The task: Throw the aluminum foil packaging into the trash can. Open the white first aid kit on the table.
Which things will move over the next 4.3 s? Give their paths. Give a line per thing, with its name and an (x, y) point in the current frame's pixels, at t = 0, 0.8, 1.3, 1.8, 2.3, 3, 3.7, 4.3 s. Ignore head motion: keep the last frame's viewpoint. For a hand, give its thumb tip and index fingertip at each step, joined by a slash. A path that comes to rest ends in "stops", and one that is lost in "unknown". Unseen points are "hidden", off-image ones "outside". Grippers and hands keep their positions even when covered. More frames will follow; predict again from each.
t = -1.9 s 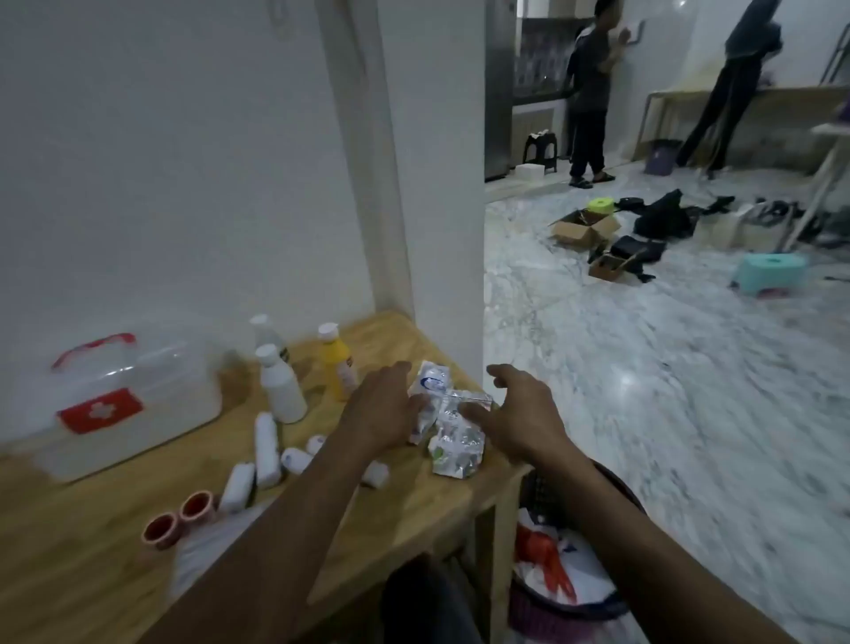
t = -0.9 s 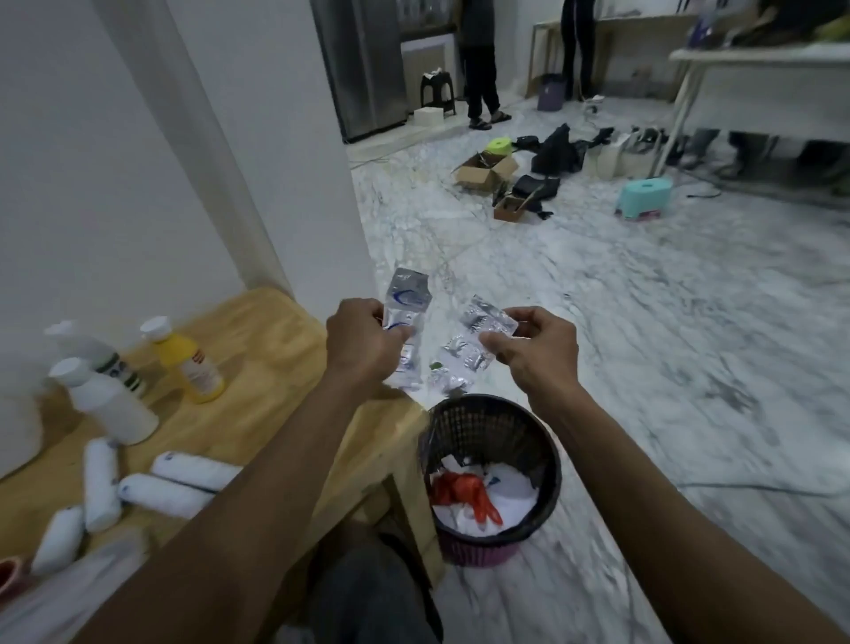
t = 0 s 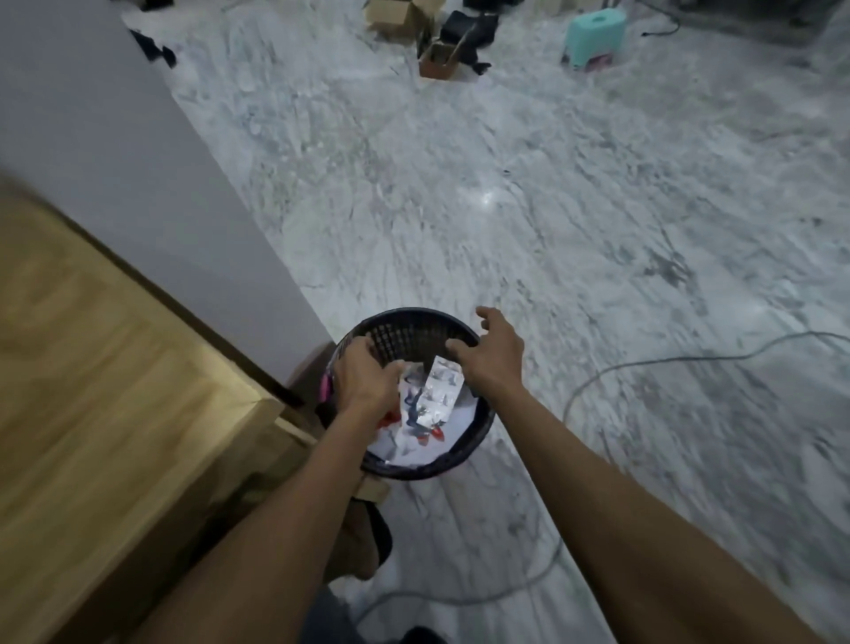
left hand: (403, 359)/(374, 346) (405, 307)/(361, 282) outside unknown
right hand: (449, 339)/(478, 310) (459, 291)/(494, 252) outside unknown

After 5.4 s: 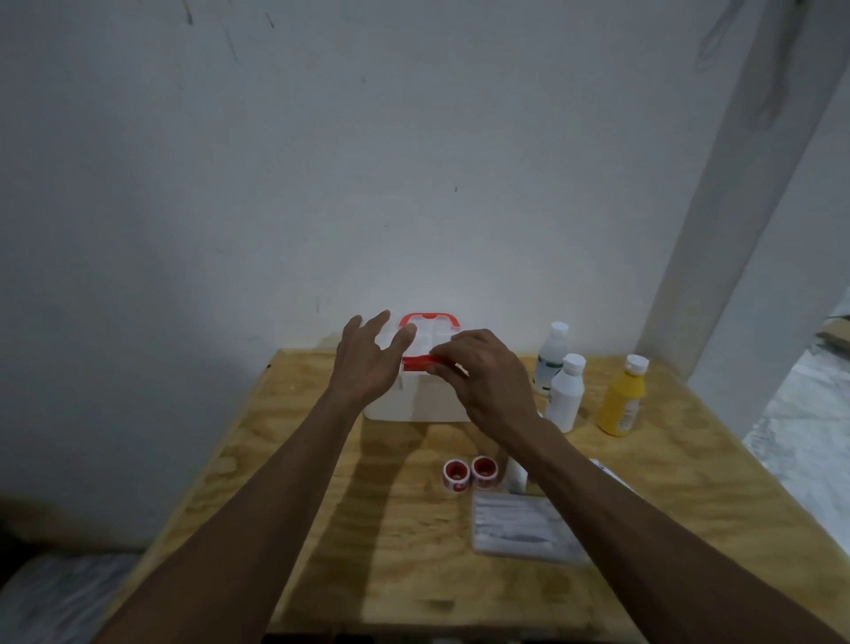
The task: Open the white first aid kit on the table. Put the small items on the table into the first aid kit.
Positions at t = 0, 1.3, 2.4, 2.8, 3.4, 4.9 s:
white first aid kit with clear lid: (422, 376) (436, 361) stops
flat clear plastic case: (529, 527) (529, 527) (529, 527) (529, 527) (511, 527) (448, 368)
left hand: (411, 323)/(385, 309) (415, 335)/(381, 315) (414, 338)/(380, 321) (416, 338)/(383, 331) (414, 339)/(383, 325) (407, 344)/(386, 326)
right hand: (430, 366)/(433, 355) (439, 210)/(442, 206) (464, 235)/(472, 213) (477, 429)/(474, 404) (488, 558)/(463, 480) (442, 370)/(453, 347)

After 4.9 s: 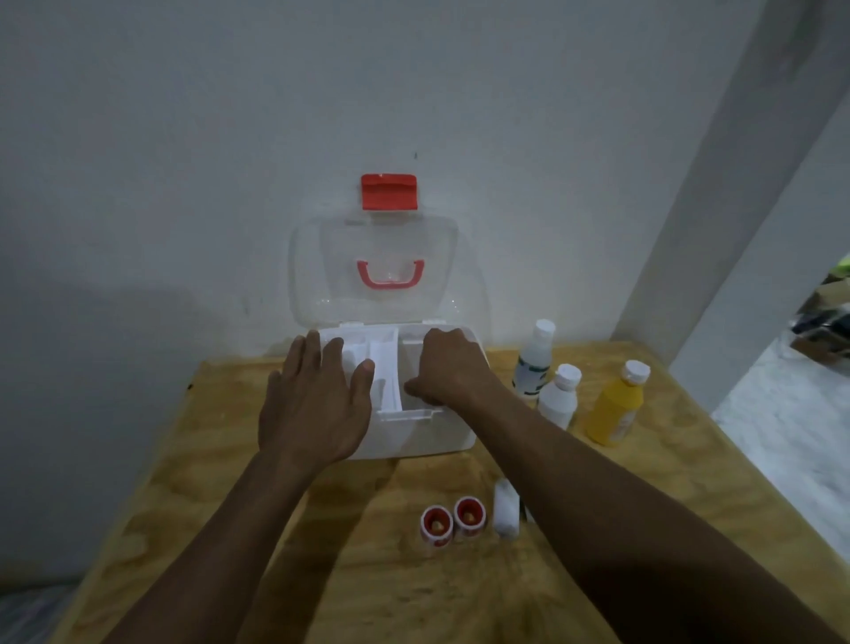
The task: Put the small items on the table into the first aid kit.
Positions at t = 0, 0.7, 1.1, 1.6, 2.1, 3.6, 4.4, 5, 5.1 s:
red and white tape roll: (437, 526) (437, 526) (437, 526) (437, 526) (437, 526) (327, 391) (324, 354) stops
red and white tape roll: (469, 515) (469, 515) (469, 515) (469, 515) (469, 515) (407, 378) (348, 343) stops
left hand: (365, 364)/(337, 337) (365, 363)/(340, 337) (366, 365)/(342, 336) (365, 365)/(339, 338) (365, 356)/(331, 329) (337, 402)/(329, 394) (330, 355)/(324, 343) stops
right hand: (410, 383)/(421, 352) (406, 326)/(407, 350) (387, 323)/(382, 356) (386, 322)/(380, 360) (434, 325)/(439, 366) (396, 378)/(399, 374) (341, 340)/(346, 334) (347, 346)/(347, 336) (353, 347)/(348, 335)

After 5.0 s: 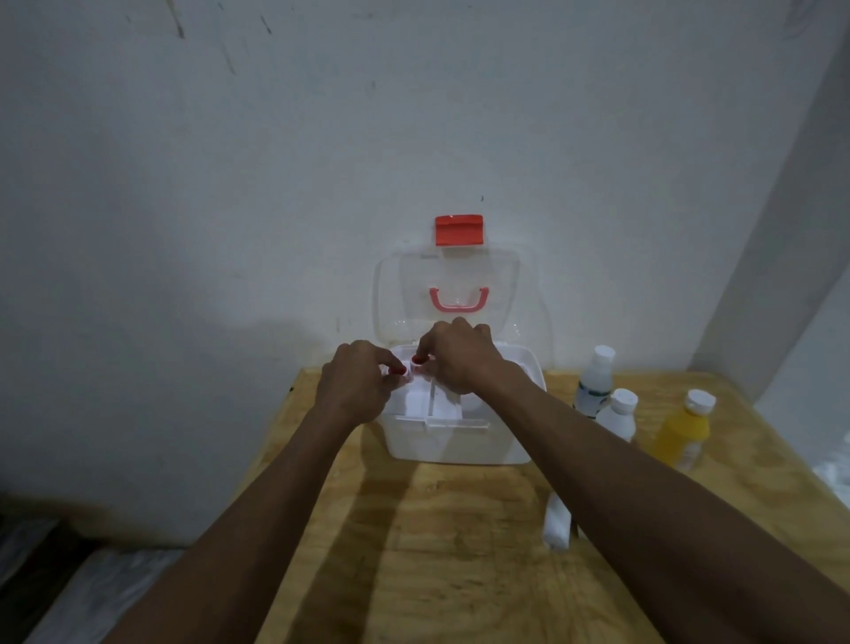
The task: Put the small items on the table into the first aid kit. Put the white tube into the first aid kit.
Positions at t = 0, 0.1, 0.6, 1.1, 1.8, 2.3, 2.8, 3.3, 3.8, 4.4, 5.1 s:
short white gauze roll: (558, 520) (558, 520) (558, 520) (558, 520) (554, 512) (418, 402) (405, 390) (410, 393) (400, 392) (388, 392) (388, 392)
long white gauze roll: (644, 555) (644, 555) (644, 555) (644, 555) (644, 557) (491, 388) (443, 380) (444, 391) stops
left hand: (403, 373)/(402, 362) (403, 373)/(401, 362) (435, 378)/(423, 362) (569, 514)/(548, 481) (570, 517)/(550, 488) (419, 417)/(415, 382) (394, 396)/(406, 371) (404, 398)/(407, 378) (453, 396)/(449, 372) (608, 480)/(572, 464) (606, 500)/(579, 464)
right hand: (418, 362)/(418, 353) (422, 363)/(419, 352) (489, 373)/(481, 354) (635, 535)/(652, 513) (614, 518)/(643, 512) (487, 385)/(501, 361) (438, 365)/(457, 358) (438, 371)/(451, 353) (510, 393)/(515, 374) (660, 527)/(675, 491) (663, 535)/(669, 514)

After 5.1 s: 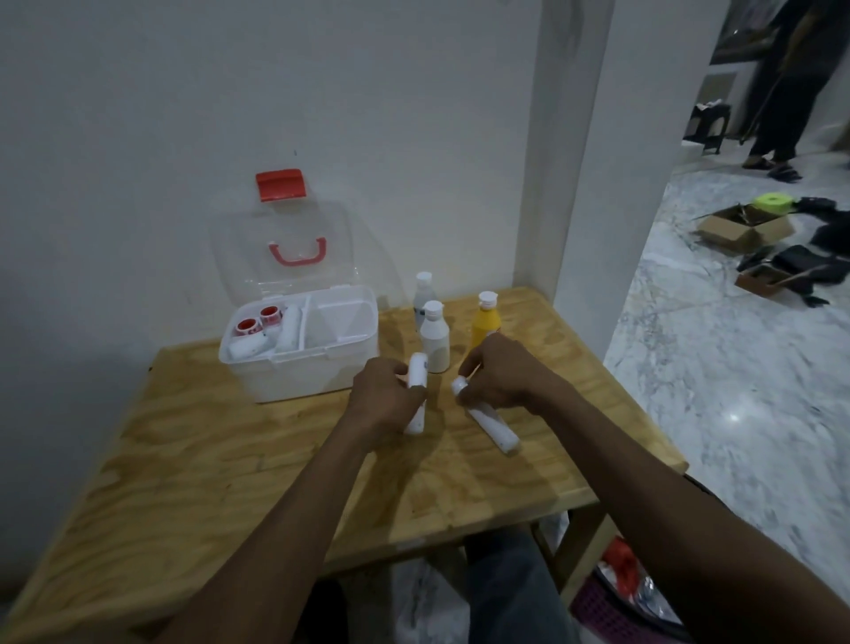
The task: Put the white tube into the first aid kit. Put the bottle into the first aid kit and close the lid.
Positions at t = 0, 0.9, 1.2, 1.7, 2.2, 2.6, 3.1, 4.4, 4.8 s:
long white gauze roll: (417, 392) (305, 297) (312, 325) (313, 332) hidden hidden hidden (312, 341) (312, 341)
long white gauze roll: (486, 416) (332, 284) (336, 314) (330, 329) (331, 336) stops
plain white bottle: (434, 337) (434, 337) (434, 337) (434, 337) (434, 337) (434, 337) (434, 337) (416, 324) (316, 268)
yellow bottle with white cap: (486, 321) (486, 321) (486, 321) (486, 321) (486, 321) (486, 321) (486, 321) (463, 315) (375, 268)
left hand: (424, 387)/(408, 368) (302, 292)/(295, 269) (315, 321)/(312, 307) (317, 331)/(321, 320) (303, 315)/(319, 321) (304, 309)/(317, 311) (364, 276)/(360, 256) (414, 301)/(413, 278) (307, 238)/(302, 209)
right hand: (459, 399)/(469, 386) (333, 268)/(332, 248) (337, 306)/(334, 290) (340, 333)/(330, 309) (349, 328)/(328, 310) (351, 322)/(332, 303) (410, 254)/(396, 241) (457, 283)/(466, 264) (369, 226)/(380, 207)

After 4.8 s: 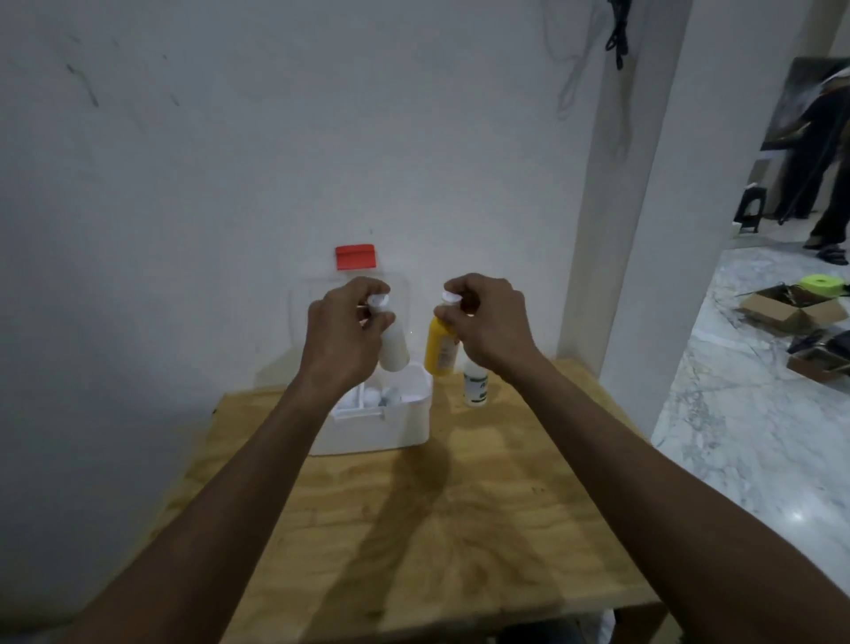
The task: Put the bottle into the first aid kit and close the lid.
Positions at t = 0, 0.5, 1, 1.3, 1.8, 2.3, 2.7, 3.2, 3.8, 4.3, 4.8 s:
plain white bottle: (389, 335) (373, 352) (385, 377) stops
yellow bottle with white cap: (442, 339) (405, 346) (407, 379) stops
white bottle with green label: (475, 381) (475, 381) (475, 381) (475, 381) (475, 381) (466, 380) (454, 357) (384, 329) (386, 361) stops
left hand: (387, 310)/(385, 284) (374, 329)/(375, 311) (383, 369)/(386, 353) (382, 377)/(386, 357) (381, 377)/(383, 348) (347, 366)/(334, 359) (350, 374)/(344, 361) stops
right hand: (441, 302)/(450, 285) (400, 323)/(407, 306) (398, 363)/(404, 346) (401, 369)/(404, 350) (411, 363)/(409, 339) (460, 351)/(466, 336) (460, 336)/(460, 322) (389, 305)/(389, 286) (381, 352)/(386, 337) (380, 344)/(384, 341) (371, 265)/(382, 249)

